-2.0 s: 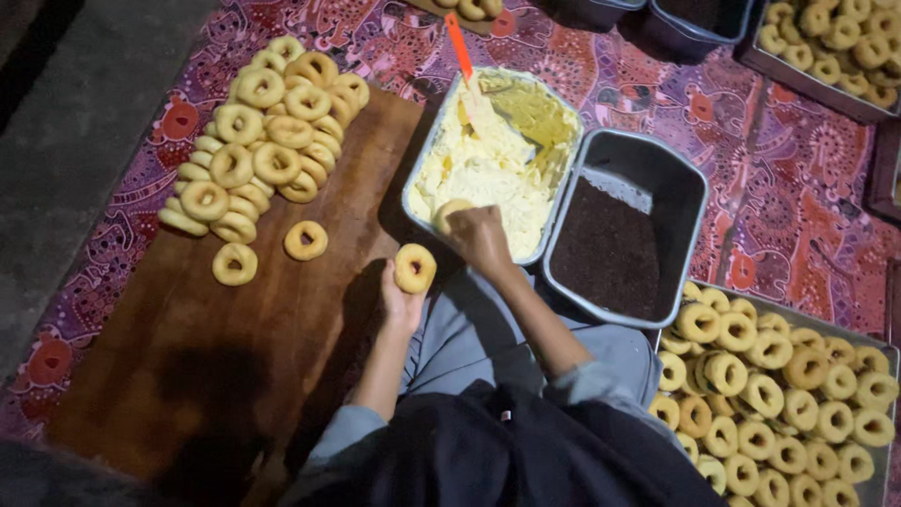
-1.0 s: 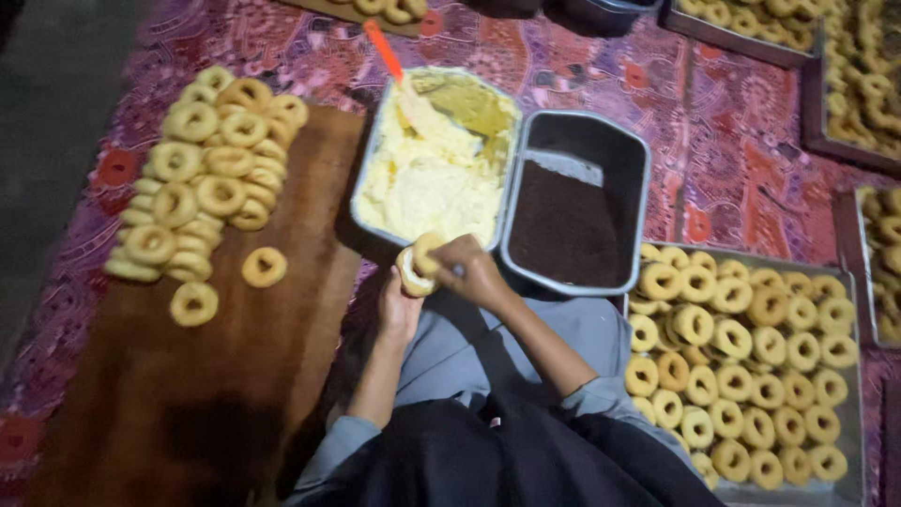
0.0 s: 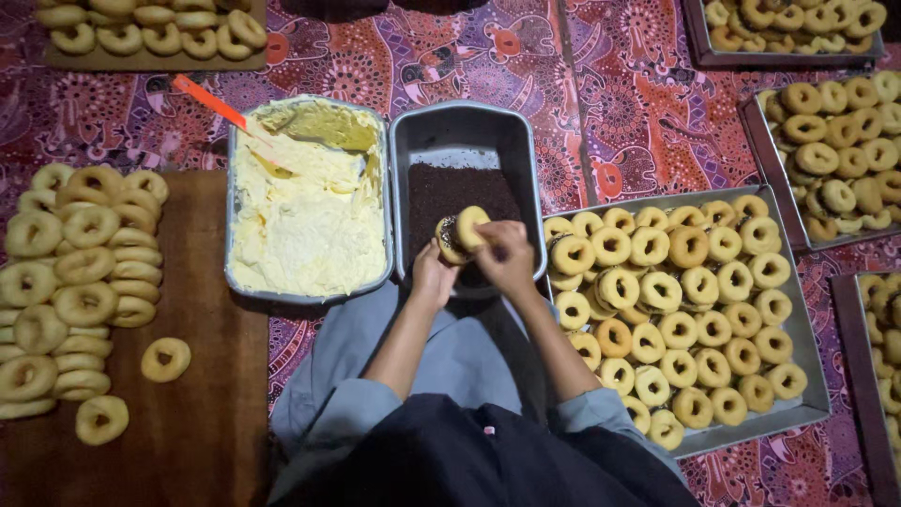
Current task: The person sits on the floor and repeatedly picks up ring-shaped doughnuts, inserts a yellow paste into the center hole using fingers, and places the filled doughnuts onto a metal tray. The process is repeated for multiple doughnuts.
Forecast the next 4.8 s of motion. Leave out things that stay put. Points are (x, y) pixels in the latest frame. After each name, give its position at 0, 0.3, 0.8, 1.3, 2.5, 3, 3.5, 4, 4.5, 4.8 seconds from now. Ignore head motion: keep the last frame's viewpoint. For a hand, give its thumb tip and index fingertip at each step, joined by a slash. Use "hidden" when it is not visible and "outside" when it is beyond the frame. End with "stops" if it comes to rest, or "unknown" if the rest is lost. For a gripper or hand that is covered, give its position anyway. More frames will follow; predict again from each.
ring doughnut: (473, 228) (478, 232) (583, 290) (574, 232) stops
ring doughnut: (25, 377) (25, 377) (25, 377) (25, 377) (25, 377) (25, 377) (25, 377) (21, 370) (11, 327) (259, 336)
ring doughnut: (39, 328) (39, 328) (39, 328) (39, 328) (39, 328) (39, 328) (39, 328) (39, 328) (40, 320) (284, 342)
left hand: (434, 240)/(449, 231) (454, 239)/(467, 230) (383, 310)/(384, 298) (380, 321)/(390, 318) (539, 360)/(552, 346) (462, 352)/(452, 362) (152, 404)/(83, 448) (58, 351)/(20, 376) (69, 307)/(31, 330) (297, 335)/(247, 334)
right hand: (481, 247)/(481, 231) (492, 236)/(498, 220) (587, 292)/(587, 290) (718, 428)/(747, 462) (678, 384)/(680, 382) (685, 387)/(680, 382) (496, 331)/(509, 311) (495, 317)/(503, 303) (480, 317)/(486, 299) (353, 342)/(351, 322)

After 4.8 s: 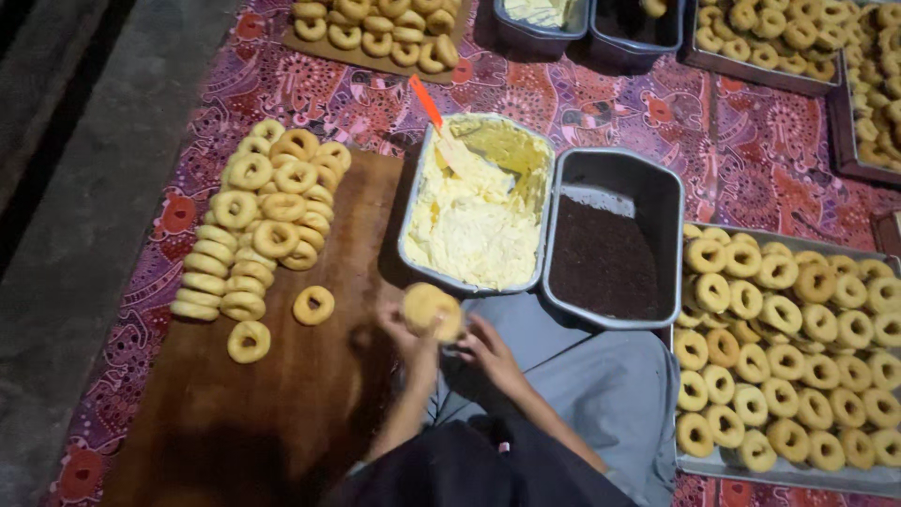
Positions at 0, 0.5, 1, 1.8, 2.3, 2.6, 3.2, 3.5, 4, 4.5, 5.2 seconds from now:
ring doughnut: (421, 306) (418, 315) (404, 273) (418, 288) (420, 289) (438, 304) (497, 359) (527, 392) (504, 341) (495, 328) (572, 271)
ring doughnut: (441, 317) (426, 310) (452, 237) (457, 240) (438, 304) (544, 279) (585, 356) (598, 361) (592, 368) (557, 379) (624, 281)
left hand: (438, 317)/(394, 304) (395, 305)/(412, 298) (424, 281)/(409, 275) (392, 295)/(407, 278) (403, 294)/(420, 278) (410, 298)/(448, 283) (474, 342)/(535, 349) (507, 387)/(560, 374) (484, 353)/(510, 332) (479, 337)/(503, 321) (579, 283)/(574, 272)
right hand: (478, 338)/(476, 320) (435, 336)/(430, 309) (455, 259)/(449, 242) (448, 261)/(448, 248) (457, 318)/(448, 304) (552, 281)/(549, 263) (600, 351)/(576, 326) (601, 370)/(596, 332) (576, 375)/(588, 348) (552, 391)/(545, 375) (634, 285)/(628, 276)

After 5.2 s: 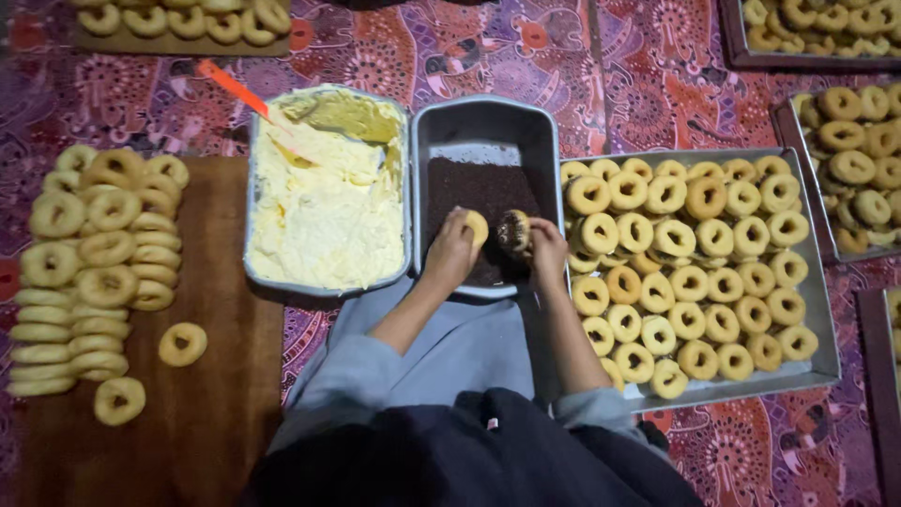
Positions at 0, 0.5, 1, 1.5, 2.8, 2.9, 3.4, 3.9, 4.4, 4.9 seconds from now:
ring doughnut: (515, 232) (488, 230) (602, 274) (596, 271) (604, 274) stops
ring doughnut: (182, 344) (182, 344) (182, 344) (182, 344) (329, 341) (330, 336) (326, 307) (336, 313) (480, 236) (489, 241)
ring doughnut: (120, 400) (120, 400) (120, 400) (120, 400) (351, 313) (346, 268) (345, 245) (341, 291) (520, 243) (501, 233)
left hand: (476, 242)/(469, 231) (462, 239)/(479, 228) (409, 274)/(404, 259) (169, 360)/(170, 371) (305, 322)/(335, 311) (303, 327)/(326, 311) (301, 307)/(322, 290) (317, 310)/(337, 290) (475, 248)/(469, 246) (474, 237)/(487, 224)
right hand: (533, 232)/(526, 224) (499, 250)/(502, 231) (610, 275)/(614, 272) (594, 268)/(619, 259) (353, 346)/(342, 327) (340, 297)/(331, 287) (336, 280)/(329, 273) (353, 304)/(347, 293) (533, 247)/(528, 235) (518, 239)/(537, 214)

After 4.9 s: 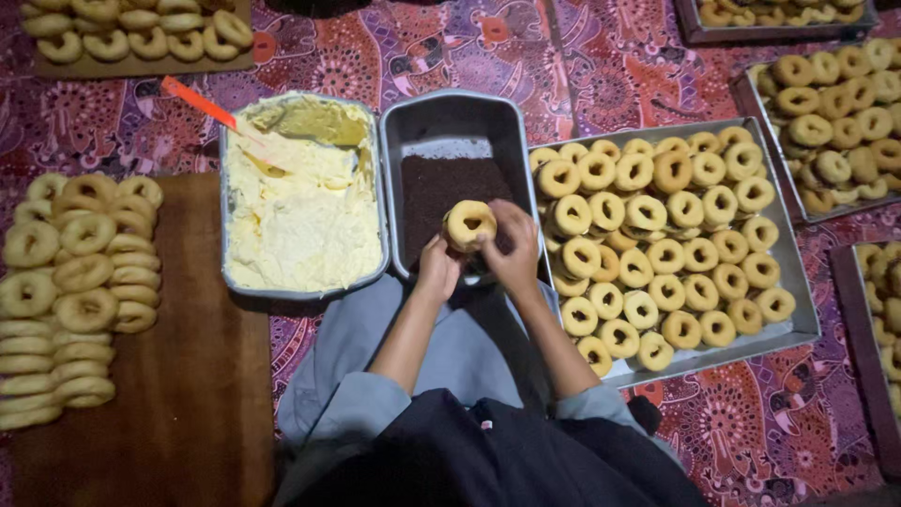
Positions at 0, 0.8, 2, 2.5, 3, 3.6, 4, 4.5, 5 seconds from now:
ring doughnut: (470, 224) (622, 249) stops
ring doughnut: (86, 308) (86, 308) (309, 347) (282, 336) (279, 319) (302, 330) (387, 325) (399, 324) (388, 301)
ring doughnut: hidden hidden (328, 337) (238, 304) (253, 271) (292, 348) (406, 327) (442, 325) (411, 283)
left hand: (446, 231)/(458, 217) (216, 344)/(167, 365) (313, 342)/(319, 327) (259, 337)/(283, 313) (256, 324)/(281, 298) (282, 321)/(311, 296) (380, 322)/(387, 299) (374, 315)/(399, 293) (371, 297)/(389, 279)
right hand: (485, 228)/(502, 201) (619, 243)/(644, 252) (357, 323)/(350, 312) (288, 307)/(270, 290) (291, 284)/(276, 271) (341, 337)/(318, 324) (416, 322)/(423, 295) (453, 337)/(442, 315) (430, 296)/(419, 278)

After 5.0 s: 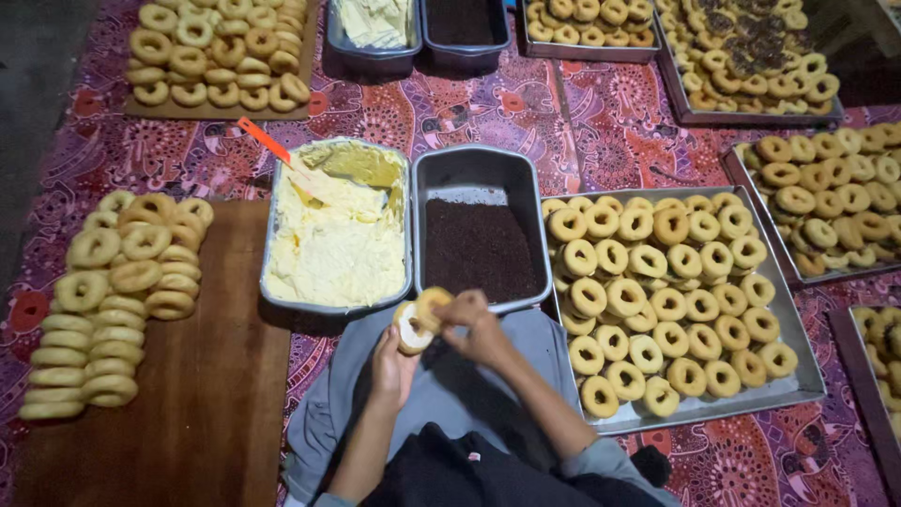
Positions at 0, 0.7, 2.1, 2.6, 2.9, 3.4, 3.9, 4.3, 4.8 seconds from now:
ring doughnut: (410, 328) (468, 261) hidden hidden hidden hidden hidden hidden hidden
ring doughnut: (435, 308) (516, 270) (662, 297) (643, 308) stops
ring doughnut: (135, 275) (135, 275) (135, 275) (135, 275) (145, 270) (155, 246) (327, 361) (309, 378) (275, 395)
ring doughnut: (146, 242) (146, 242) (146, 242) (146, 242) (146, 242) (161, 238) (349, 360) (319, 375) (277, 344)
left hand: (392, 326)/(410, 311) (461, 257)/(467, 265) (280, 366)/(289, 359) (159, 343)/(155, 352) (161, 267)/(154, 287) (173, 237)/(142, 253) (333, 366)/(326, 349) (300, 364)/(310, 357) (285, 383)/(277, 366)
right hand: (448, 328)/(439, 309) (530, 274)/(522, 262) (657, 296)/(681, 308) (445, 365)/(442, 359) (379, 377)/(375, 362) (366, 375)/(361, 367) (366, 350)/(366, 334) (335, 387)/(335, 364) (314, 341)/(314, 315)

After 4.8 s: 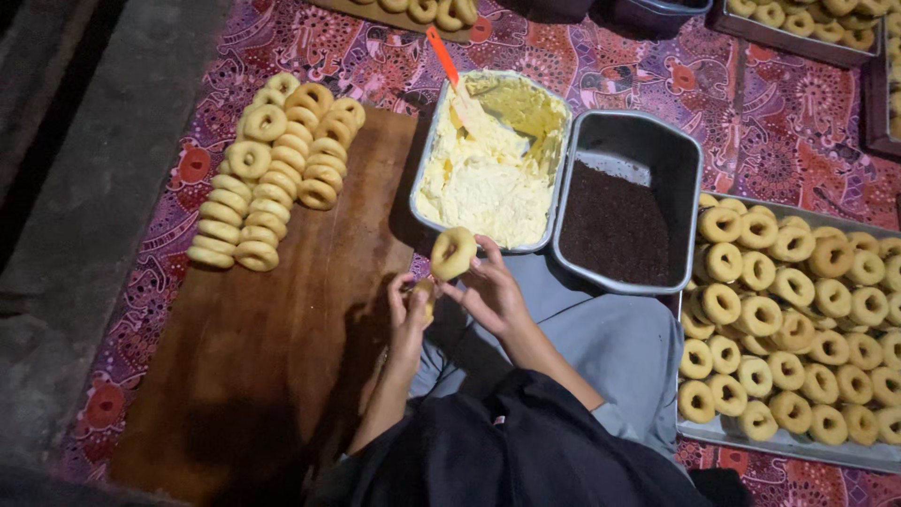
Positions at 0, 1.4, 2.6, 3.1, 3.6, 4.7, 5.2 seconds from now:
ring doughnut: (422, 301) hidden (437, 255) (454, 271) (445, 282) (552, 273) (617, 233)
ring doughnut: (452, 253) (466, 263) (500, 201) (477, 265) (494, 223) (619, 243) (670, 250)
left hand: (422, 294)/(413, 277) (365, 312)/(367, 308) (404, 249)/(436, 245) (425, 259)/(450, 252) (415, 285)/(428, 267) (512, 259)/(532, 259) (603, 230)/(594, 228)
right hand: (476, 262)/(476, 237) (478, 293)/(464, 280) (493, 220)/(492, 204) (475, 287)/(471, 266) (483, 234)/(480, 219) (606, 248)/(608, 239) (681, 260)/(673, 245)

